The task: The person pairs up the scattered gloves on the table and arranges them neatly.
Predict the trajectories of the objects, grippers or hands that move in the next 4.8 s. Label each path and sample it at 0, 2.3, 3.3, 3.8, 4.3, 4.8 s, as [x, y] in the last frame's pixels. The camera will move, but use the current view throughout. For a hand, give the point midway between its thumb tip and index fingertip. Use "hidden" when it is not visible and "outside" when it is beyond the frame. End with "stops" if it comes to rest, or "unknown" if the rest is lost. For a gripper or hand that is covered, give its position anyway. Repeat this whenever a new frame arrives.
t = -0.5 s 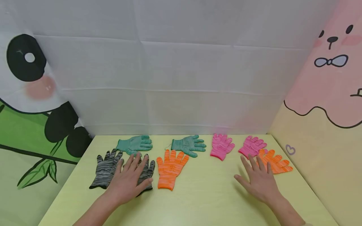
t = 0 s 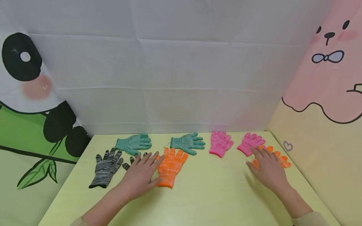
orange knit glove: [275, 158] [265, 160] [266, 162] [269, 162] [271, 162] [269, 154]
right hand: [243, 155] [269, 165] [269, 167] unknown

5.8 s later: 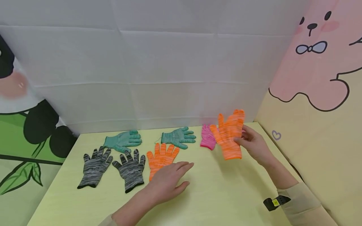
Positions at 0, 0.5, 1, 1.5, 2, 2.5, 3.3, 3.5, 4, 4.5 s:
orange knit glove: [229, 136] [217, 137] [208, 141] [212, 150] [214, 161] [214, 175] [215, 182] [219, 182] [231, 178] [229, 177]
left hand: [187, 172] [176, 174] [169, 174] [166, 183] [166, 190] [169, 199] unknown
right hand: [229, 131] [220, 131] [209, 134] [213, 143] [214, 152] [215, 165] [216, 172] [220, 172] [232, 169] [232, 169]

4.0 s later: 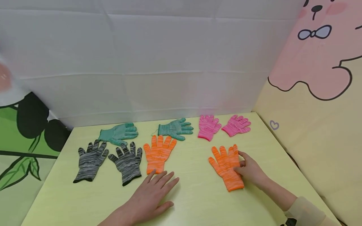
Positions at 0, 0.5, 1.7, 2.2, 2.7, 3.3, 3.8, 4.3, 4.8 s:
right hand: [230, 160] [229, 160] [227, 160] [226, 169] stops

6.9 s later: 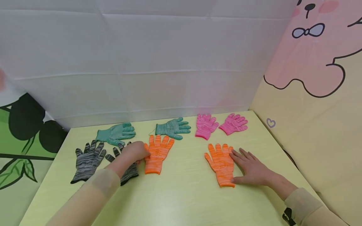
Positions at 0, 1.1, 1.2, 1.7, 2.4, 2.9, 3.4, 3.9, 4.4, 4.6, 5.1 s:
orange knit glove: [157, 154] [152, 156] [152, 155] [151, 149] [155, 133] [165, 126] [187, 127] [202, 136] [209, 143] [212, 146] [219, 161]
left hand: [142, 156] [140, 151] [139, 151] [141, 146] [143, 130] [152, 124] [174, 125] [189, 133] [196, 139] [199, 141] [207, 152]

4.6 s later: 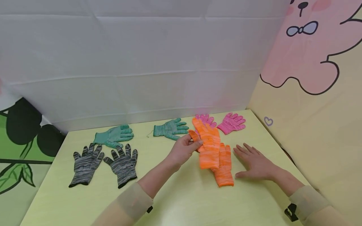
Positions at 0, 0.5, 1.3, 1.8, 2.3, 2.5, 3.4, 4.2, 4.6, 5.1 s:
orange knit glove: [209, 146] [217, 161] [226, 160] [223, 162] stops
left hand: [197, 142] [205, 152] [214, 153] [211, 156] [210, 160] [209, 160] [204, 155] [223, 181] [222, 182] [220, 184]
right hand: [229, 161] [234, 159] [238, 158] [237, 159] [236, 160] [235, 161] [234, 155] [226, 144] stops

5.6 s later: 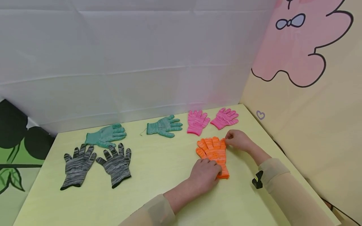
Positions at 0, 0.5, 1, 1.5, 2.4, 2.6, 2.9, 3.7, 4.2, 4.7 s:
left hand: [213, 176] [213, 176] [214, 178] [215, 179] [215, 180] [215, 180] [214, 181] [214, 185] stops
right hand: [220, 141] [220, 142] [214, 136] [210, 136] [205, 135] [202, 137] [205, 135] [205, 137] [198, 137] [198, 137]

